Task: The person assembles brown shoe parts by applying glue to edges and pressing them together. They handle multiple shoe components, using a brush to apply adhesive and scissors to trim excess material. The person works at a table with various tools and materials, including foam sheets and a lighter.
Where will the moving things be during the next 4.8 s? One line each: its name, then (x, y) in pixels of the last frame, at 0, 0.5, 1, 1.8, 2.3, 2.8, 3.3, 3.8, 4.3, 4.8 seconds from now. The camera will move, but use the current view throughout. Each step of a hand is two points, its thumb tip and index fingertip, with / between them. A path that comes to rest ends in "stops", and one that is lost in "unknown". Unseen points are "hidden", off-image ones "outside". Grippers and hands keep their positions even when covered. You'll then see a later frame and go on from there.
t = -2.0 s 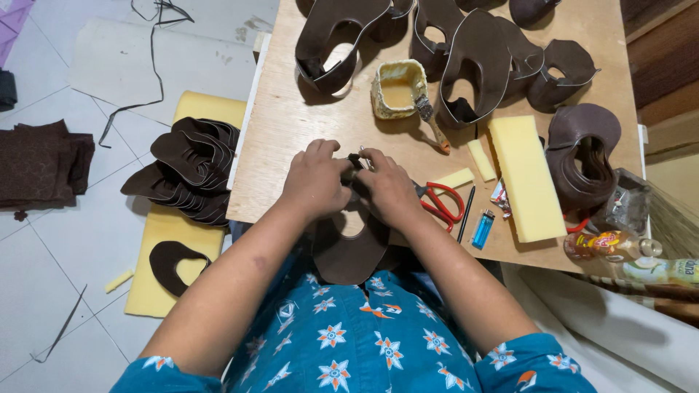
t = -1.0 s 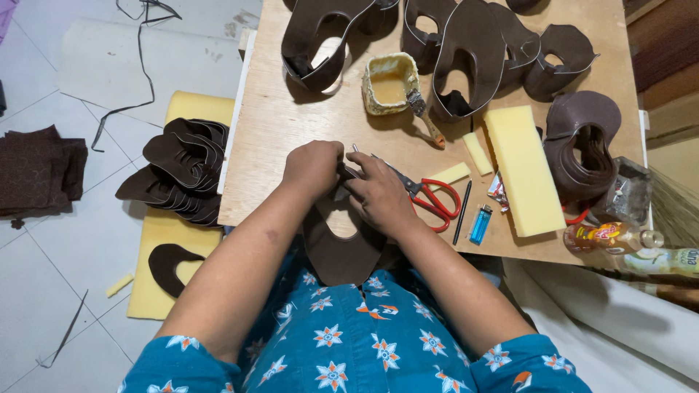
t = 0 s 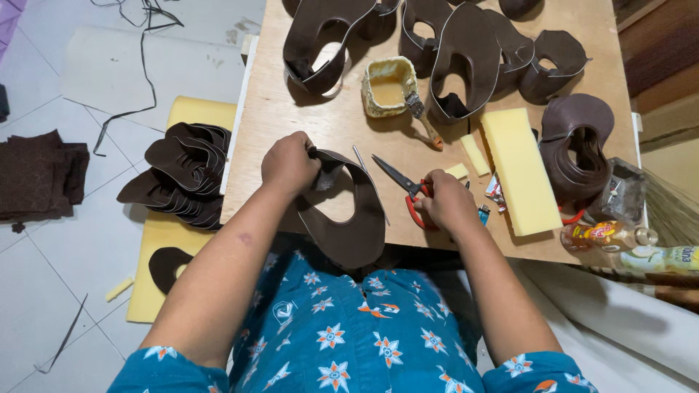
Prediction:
brown leather shoe upper: (343, 214) (343, 202) (345, 200) (347, 201) (347, 202) (345, 203) (344, 211) (356, 227) (361, 231) (361, 235)
red-handled scissors: (415, 191) (406, 187) (366, 224) (360, 223) (360, 221) (360, 222) (405, 198) (414, 189) (415, 190) (423, 190)
left hand: (315, 163)/(307, 153) (308, 158)/(298, 149) (312, 154)/(300, 146) (315, 156)/(302, 148) (314, 156)/(302, 147) (312, 158)/(301, 150) (315, 165)/(305, 156) (327, 178)/(322, 167) (335, 184)/(331, 178) (336, 186)/(328, 182)
right hand: (416, 206)/(431, 185) (411, 213)/(421, 192) (365, 236)/(370, 250) (356, 234)/(366, 246) (357, 235)/(367, 247) (358, 236)/(365, 246) (399, 216)/(411, 207) (411, 206)/(428, 196) (412, 194)/(428, 189) (361, 188)/(352, 180)

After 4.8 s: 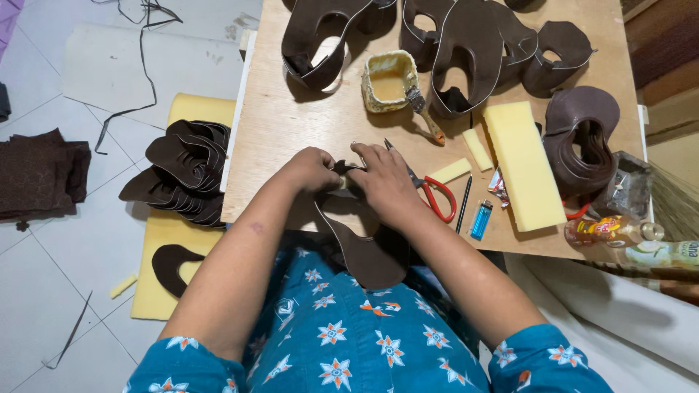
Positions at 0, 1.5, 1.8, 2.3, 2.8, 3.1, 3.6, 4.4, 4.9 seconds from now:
left hand: (337, 182)/(329, 178) (342, 184)/(339, 165) (340, 180)/(339, 166) (341, 179)/(341, 168) (342, 178)/(339, 169) (341, 180)/(340, 169) (339, 178)/(340, 173) stops
right hand: (362, 185)/(353, 176) (346, 175)/(356, 167) (345, 174)/(362, 167) (369, 186)/(374, 166) (360, 183)/(365, 172) (358, 179)/(362, 173) (350, 178)/(356, 168) (361, 197)/(364, 191) (364, 194)/(366, 185)

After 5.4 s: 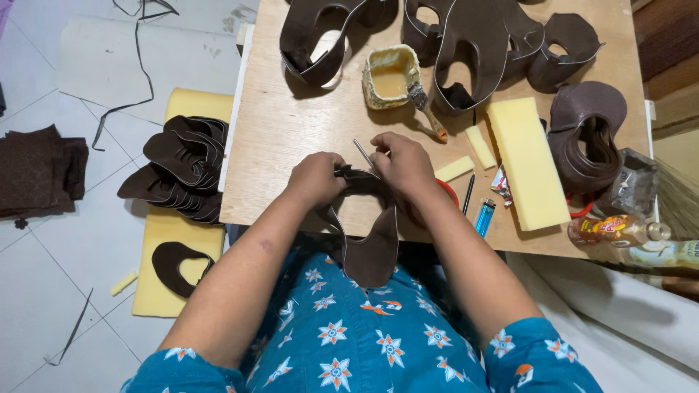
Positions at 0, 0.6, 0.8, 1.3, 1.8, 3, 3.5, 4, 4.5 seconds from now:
thin metal awl: (366, 156) (396, 150) (415, 136) (396, 185) (390, 184) (432, 177) hidden hidden hidden
left hand: (343, 183)/(343, 173) (345, 183)/(344, 173) (345, 184)/(345, 171) (345, 184)/(344, 172) (347, 183)/(345, 172) (359, 182)/(357, 173) (353, 182)/(355, 171) (352, 180)/(353, 167) (346, 177)/(346, 159)
right hand: (369, 157)/(374, 144) (389, 131)/(394, 120) (430, 129)/(431, 128) (400, 188)/(403, 180) (394, 189)/(397, 180) (447, 185)/(445, 178) (382, 184)/(380, 173) (369, 189)/(374, 174) (365, 174)/(372, 169)

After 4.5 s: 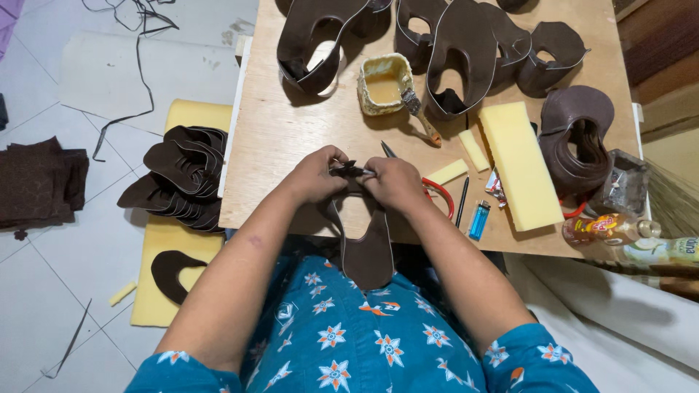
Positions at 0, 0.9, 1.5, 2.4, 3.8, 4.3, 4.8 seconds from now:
thin metal awl: hidden (419, 175) (419, 175) (419, 175) (374, 174) (368, 178) (383, 170)
left hand: (344, 183)/(343, 165) (340, 191)/(344, 178) (339, 169)/(340, 179) (341, 167)/(335, 170) (343, 199)/(340, 175) (346, 199)/(340, 177) (348, 193)/(345, 178)
right hand: (362, 179)/(369, 174) (362, 186)/(350, 175) (356, 186)/(352, 171) (360, 193)/(357, 189) (376, 167)/(375, 173) (369, 168)/(370, 176) (390, 155)/(383, 165)

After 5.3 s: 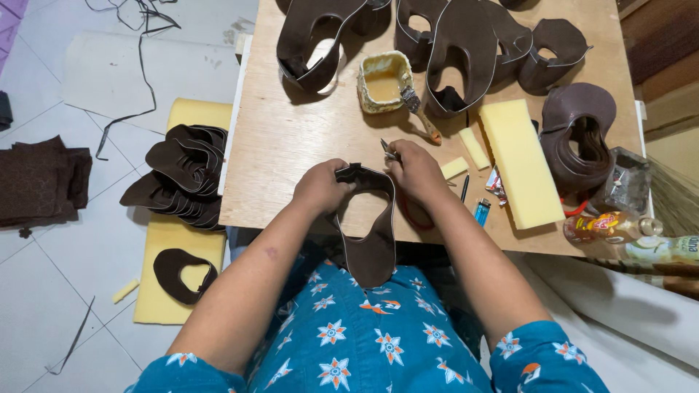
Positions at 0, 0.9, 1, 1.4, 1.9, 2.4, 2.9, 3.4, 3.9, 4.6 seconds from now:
brown leather shoe upper: (366, 227) (367, 231) (367, 231) (365, 232) (350, 145) (375, 135) (391, 143) (366, 145) (365, 149) (366, 140)
thin metal awl: (417, 168) (436, 180) stops
left hand: (351, 188)/(346, 173) (354, 186)/(351, 177) (352, 185)/(351, 176) (343, 189)/(349, 185) (400, 216)/(393, 207) (334, 157)/(337, 148) (355, 165)/(351, 162) (352, 162)/(346, 152) (346, 164)/(344, 159) (348, 171)/(344, 167)
right hand: (388, 163)/(391, 152) (370, 176)/(375, 168) (371, 174)/(376, 167) (367, 184)/(363, 175) (404, 137)/(411, 125) (366, 166)/(356, 170) (364, 170)/(357, 159) (376, 162)/(365, 157) (367, 171)/(360, 157) (371, 170)/(370, 160)

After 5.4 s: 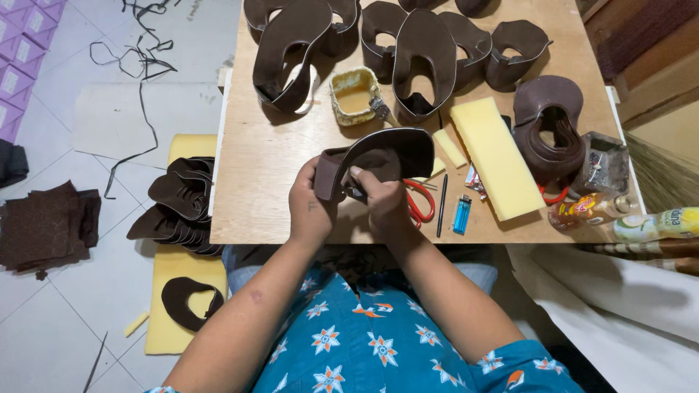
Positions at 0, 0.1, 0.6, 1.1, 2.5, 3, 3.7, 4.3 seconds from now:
brown leather shoe upper: (371, 164) (362, 163) (360, 159) (352, 157) (369, 158) (375, 158) (360, 150) (360, 152)
left hand: (338, 175)/(338, 159) (334, 170)/(331, 163) (339, 176)/(334, 168) (327, 178)/(326, 178) (333, 179)/(321, 166) (335, 184)/(330, 178) (331, 184)/(330, 190) (336, 187)/(331, 184)
right hand: (355, 167)/(346, 170) (367, 166)/(355, 157) (358, 180)/(351, 168) (366, 175)/(356, 178) (350, 197)/(349, 183) (344, 205)/(340, 186) (352, 190)/(353, 177) (348, 196)/(349, 185)

